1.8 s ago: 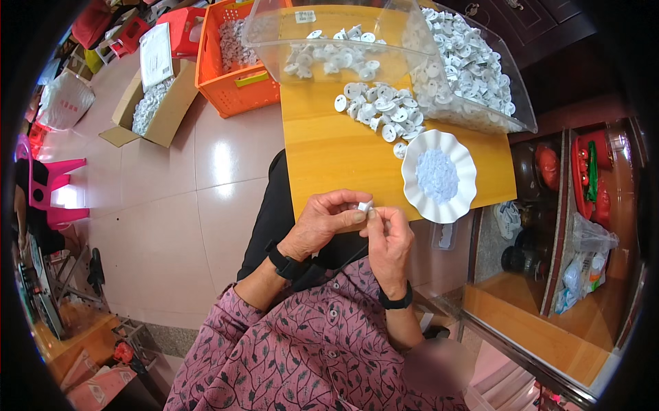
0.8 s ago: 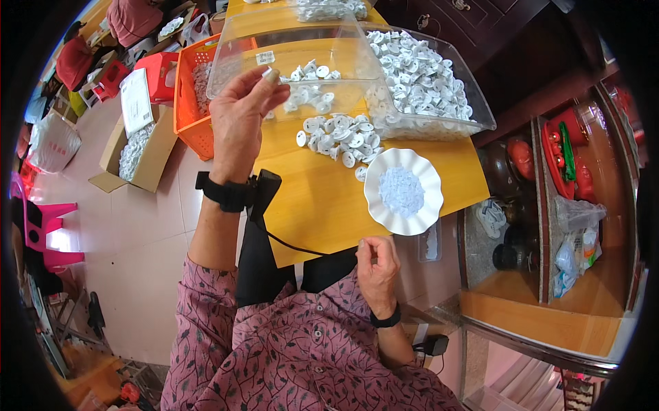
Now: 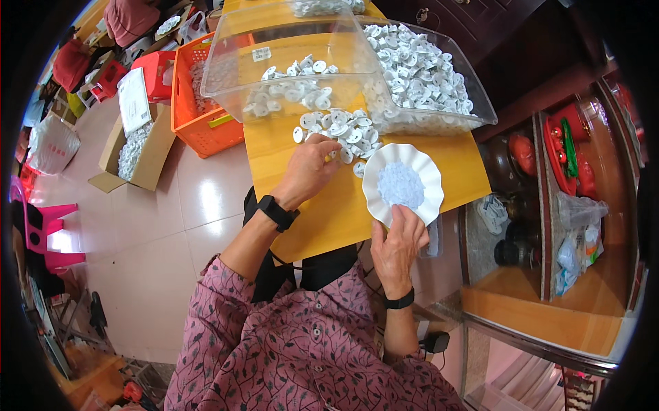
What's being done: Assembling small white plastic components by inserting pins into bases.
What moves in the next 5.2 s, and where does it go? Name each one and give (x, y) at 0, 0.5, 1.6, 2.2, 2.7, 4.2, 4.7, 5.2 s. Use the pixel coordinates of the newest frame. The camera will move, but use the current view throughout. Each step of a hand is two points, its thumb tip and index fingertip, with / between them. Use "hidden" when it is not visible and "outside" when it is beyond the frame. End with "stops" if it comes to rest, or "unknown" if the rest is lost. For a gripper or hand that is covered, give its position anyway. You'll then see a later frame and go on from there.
white round plastic base: (334, 155) hidden (334, 200) (334, 200) (334, 200) (340, 226) (339, 228) (338, 230)
tiny white plastic pin: hidden hidden (357, 232) (345, 229) (344, 236) hidden hidden hidden
left hand: (336, 161)/(340, 147) (335, 181)/(333, 174) (352, 235)/(351, 236) (343, 233)/(342, 238) (338, 238)/(335, 238) (334, 231)/(342, 215) (331, 232)/(341, 214) (329, 230)/(341, 219)
right hand: (378, 223)/(394, 208) (384, 226)/(389, 218) (359, 236)/(361, 226) (352, 235)/(352, 225) (347, 238)/(348, 235) (355, 231)/(356, 228) (353, 231)/(355, 226) (348, 233)/(351, 228)

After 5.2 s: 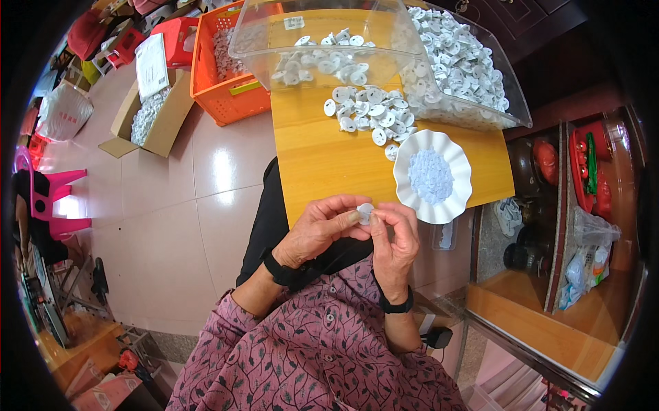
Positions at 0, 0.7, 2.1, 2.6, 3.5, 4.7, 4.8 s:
left hand: (355, 212)/(368, 201) (356, 220)/(367, 201) (357, 223)/(367, 204) (358, 224)/(365, 208) (356, 225)/(364, 210) (296, 37)/(301, 39) (318, 72)/(322, 70)
right hand: (375, 217)/(378, 213) (375, 217)/(379, 215) (372, 221)/(377, 217) (371, 220)/(373, 216) (367, 220)/(371, 218) (388, 225)/(389, 217) (401, 220)/(406, 211)

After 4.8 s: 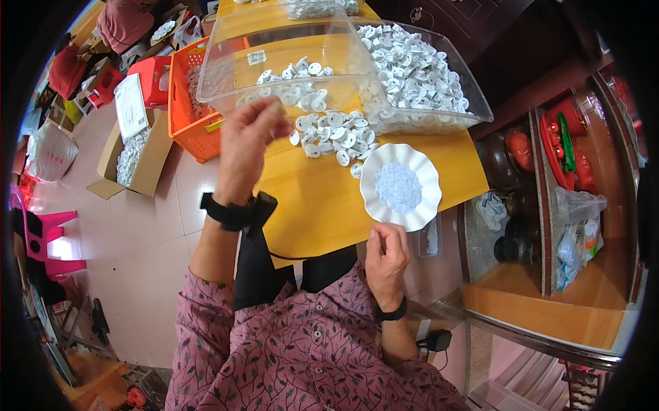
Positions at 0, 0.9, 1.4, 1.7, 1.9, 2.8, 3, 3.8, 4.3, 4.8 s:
white round plastic base: hidden hidden (309, 158) (318, 177) (322, 187) (339, 229) (341, 232) (343, 237) stops
left hand: (277, 107)/(281, 103) (316, 165)/(311, 156) (314, 161)/(309, 150) (323, 186)/(323, 179) (326, 191)/(326, 179) (339, 236)/(346, 220) (337, 243)/(346, 220) (341, 250)/(343, 229) stops
right hand: (374, 234)/(378, 224) (381, 229)/(389, 217) (386, 227)/(388, 224) (376, 232)/(375, 227) (374, 233)/(374, 228) (364, 239)/(363, 232) (361, 242)/(361, 236) (350, 242)/(352, 237) unknown

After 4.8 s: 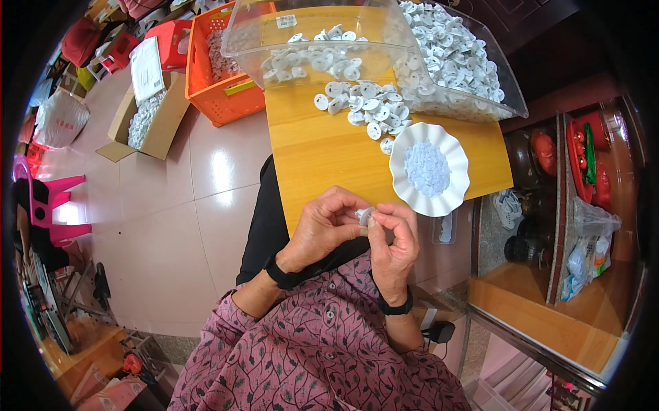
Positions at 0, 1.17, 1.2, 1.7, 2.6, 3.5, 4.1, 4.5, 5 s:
white round plastic base: hidden hidden hidden hidden hidden (334, 159) (342, 177) (347, 189) (360, 203)
left hand: (364, 228)/(365, 208) (360, 231)/(362, 210) (360, 231)/(362, 210) (361, 232)/(363, 211) (319, 67)/(309, 59) (338, 168)/(339, 155) (340, 183)/(340, 173) (347, 198)/(345, 180) (358, 213)/(363, 194)
right hand: (373, 220)/(377, 217) (371, 220)/(375, 218) (370, 220)/(375, 218) (372, 221)/(373, 221) (383, 224)/(387, 222) (401, 206)/(410, 194) (417, 201)/(419, 197) (417, 203)/(427, 193) (405, 210)/(408, 198)

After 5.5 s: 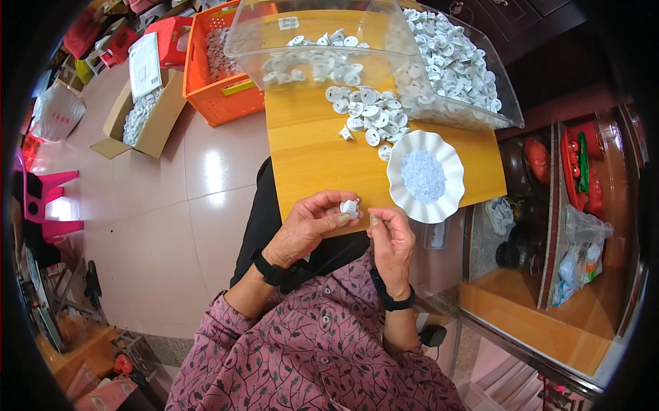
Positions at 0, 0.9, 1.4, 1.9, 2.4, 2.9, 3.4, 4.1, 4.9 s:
left hand: (346, 216)/(354, 198) (338, 209)/(344, 192) (338, 211)/(348, 194) (337, 206)/(352, 200) (336, 207)/(352, 199) (341, 215)/(350, 201) (345, 222)/(350, 205) (350, 229)/(351, 209) (350, 229)/(351, 205)

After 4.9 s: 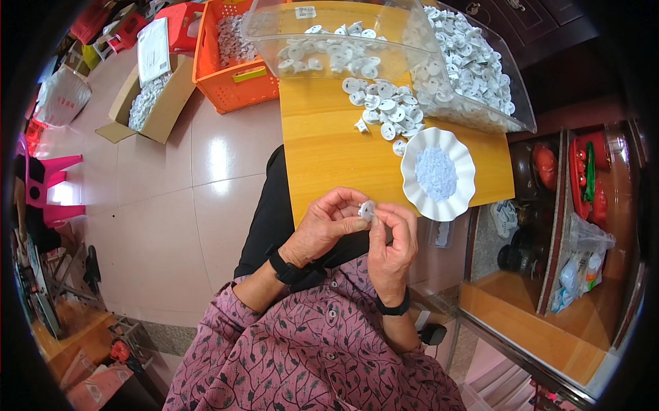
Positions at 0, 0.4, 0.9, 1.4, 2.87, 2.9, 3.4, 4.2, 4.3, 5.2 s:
white round plastic base: (367, 211) (367, 212) (361, 213) (363, 210) (312, 23) (310, 17) hidden hidden hidden hidden
white round plastic base: (361, 125) (361, 125) (361, 125) (361, 125) (361, 125) (361, 125) (361, 125) (372, 158) (375, 166) (376, 211)
left hand: (362, 222)/(364, 199) (363, 223)/(365, 200) (360, 225)/(364, 204) (359, 221)/(363, 200) (321, 33)/(315, 25) (317, 20)/(308, 13) (364, 132)/(354, 115) (371, 163)/(367, 149) (374, 174)/(370, 159) (369, 220)/(375, 199)
right hand: (376, 218)/(380, 215) (377, 218)/(383, 214) (369, 219)/(376, 214) (373, 218)/(378, 215) (386, 223)/(390, 221) (389, 223)/(393, 220) (410, 209)/(427, 198) (416, 211)/(420, 209) (417, 212)/(421, 208) (394, 216)/(394, 205)

